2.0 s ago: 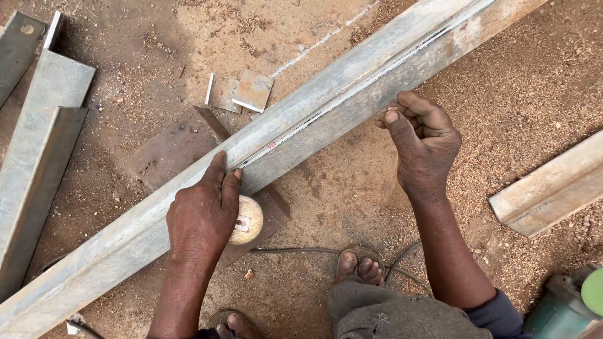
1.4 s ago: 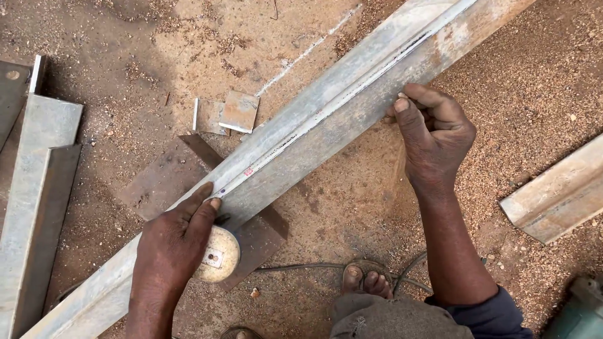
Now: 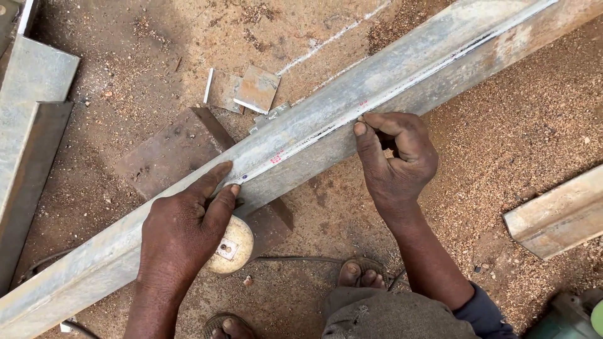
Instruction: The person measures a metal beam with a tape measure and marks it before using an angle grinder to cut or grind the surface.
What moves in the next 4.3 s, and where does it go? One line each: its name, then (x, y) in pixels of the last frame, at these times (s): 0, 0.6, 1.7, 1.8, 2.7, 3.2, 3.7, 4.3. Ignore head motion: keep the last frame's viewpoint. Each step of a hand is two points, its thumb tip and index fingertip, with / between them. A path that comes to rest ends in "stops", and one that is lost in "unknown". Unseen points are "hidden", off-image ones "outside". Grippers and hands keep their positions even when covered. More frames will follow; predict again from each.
round cream and blue tape measure: (229, 245) (229, 242) (229, 242) (229, 242) (228, 241) (228, 235) (230, 238) (252, 232)
long galvanized steel angle beam: (269, 168) (269, 168) (269, 168) (269, 168) (269, 168) (269, 168) (269, 168) (263, 154)
left hand: (238, 190)/(227, 168) (236, 186)/(222, 169) (230, 187)/(221, 171) (230, 186)/(220, 168) (225, 179)/(219, 173) (224, 182)/(220, 165) (225, 183)/(219, 167) (237, 184)/(228, 160)
right hand: (359, 126)/(368, 123) (412, 93)/(419, 91) (405, 82)/(413, 86) (408, 80)/(412, 87) (403, 156)/(404, 160) (418, 99)/(423, 97) (414, 120)/(414, 125) (583, 18)/outside

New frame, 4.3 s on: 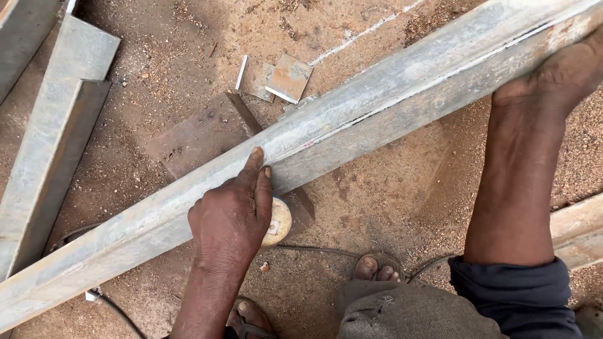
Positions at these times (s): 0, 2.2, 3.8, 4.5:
round cream and blue tape measure: (276, 222) hidden hidden outside
long galvanized steel angle beam: (297, 146) outside stops
left hand: (264, 175)/(256, 152) (201, 39)/(213, 42) (87, 154)/(102, 156) outside/(579, 288)
right hand: outside/(589, 3) outside outside outside

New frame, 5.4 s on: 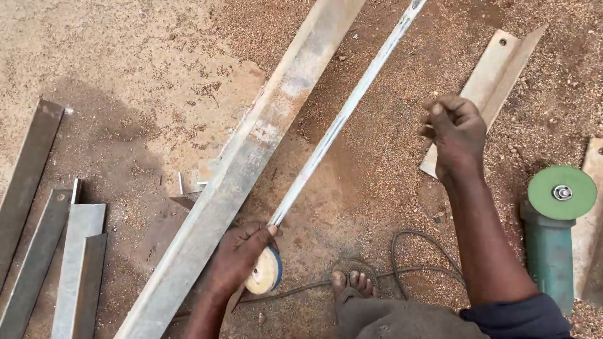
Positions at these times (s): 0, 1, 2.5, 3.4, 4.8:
round cream and blue tape measure: (263, 270) (248, 215) (227, 257) (218, 265) (186, 312)
left hand: (272, 232)/(277, 242) (245, 177)/(246, 189) (216, 219)/(210, 213) (213, 227)/(201, 221) (183, 273)/(181, 268)
right hand: (434, 105)/(437, 103) (321, 153)/(320, 146) (255, 164)/(261, 162) (261, 165)/(268, 160) (278, 159)/(286, 155)

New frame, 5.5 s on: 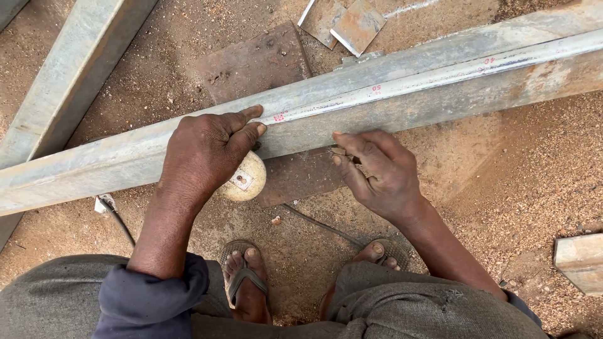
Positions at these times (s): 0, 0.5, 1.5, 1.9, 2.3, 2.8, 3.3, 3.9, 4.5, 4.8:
left hand: (263, 129)/(258, 114) (266, 131)/(262, 114) (264, 131)/(260, 113) (258, 132)/(253, 112) (254, 132)/(249, 112) (252, 129)/(248, 117) (248, 129)/(244, 108) stops
right hand: (335, 159)/(335, 136) (346, 156)/(366, 109) (367, 149)/(385, 100) (410, 122)/(443, 95) (431, 110)/(463, 86) (443, 109)/(483, 76) (521, 92)/(573, 64) (528, 94)/(600, 52) (515, 100)/(571, 67) (513, 103)/(566, 67)

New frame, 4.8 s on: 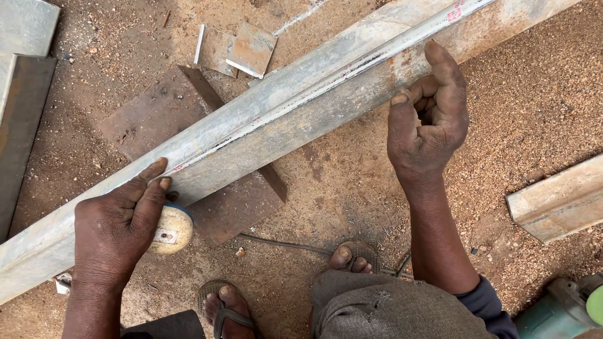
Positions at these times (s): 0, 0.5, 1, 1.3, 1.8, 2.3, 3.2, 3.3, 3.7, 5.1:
right hand: (406, 94)/(433, 55) (399, 96)/(423, 58) (386, 98)/(407, 61) (386, 99)/(405, 65) (386, 102)/(405, 59) (378, 103)/(398, 65) (356, 112)/(363, 78) (359, 114)/(363, 77) (358, 115)/(362, 81) (329, 130)/(328, 97)

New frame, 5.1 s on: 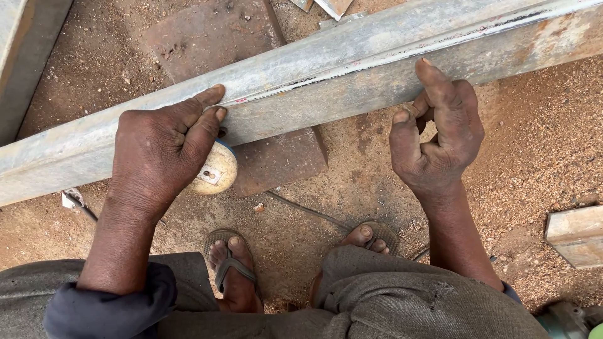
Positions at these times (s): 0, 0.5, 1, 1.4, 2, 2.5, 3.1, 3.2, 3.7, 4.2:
round cream and blue tape measure: (214, 169) (218, 169) (217, 170) (217, 168) (306, 235) (164, 250) (228, 229) (288, 210) (221, 191) (265, 146)
left hand: (221, 113)/(217, 93) (224, 110)/(219, 91) (223, 113)/(218, 92) (227, 109)/(222, 88) (351, 187)/(336, 193) (219, 198)/(229, 195) (268, 168)/(269, 181) (339, 157)/(335, 163) (229, 147)/(233, 144) (249, 108)/(242, 103)
right hand: (402, 104)/(420, 65) (398, 89)/(414, 85) (396, 92)/(410, 85) (401, 90)/(415, 85) (419, 171)/(385, 127) outside outside outside outside outside

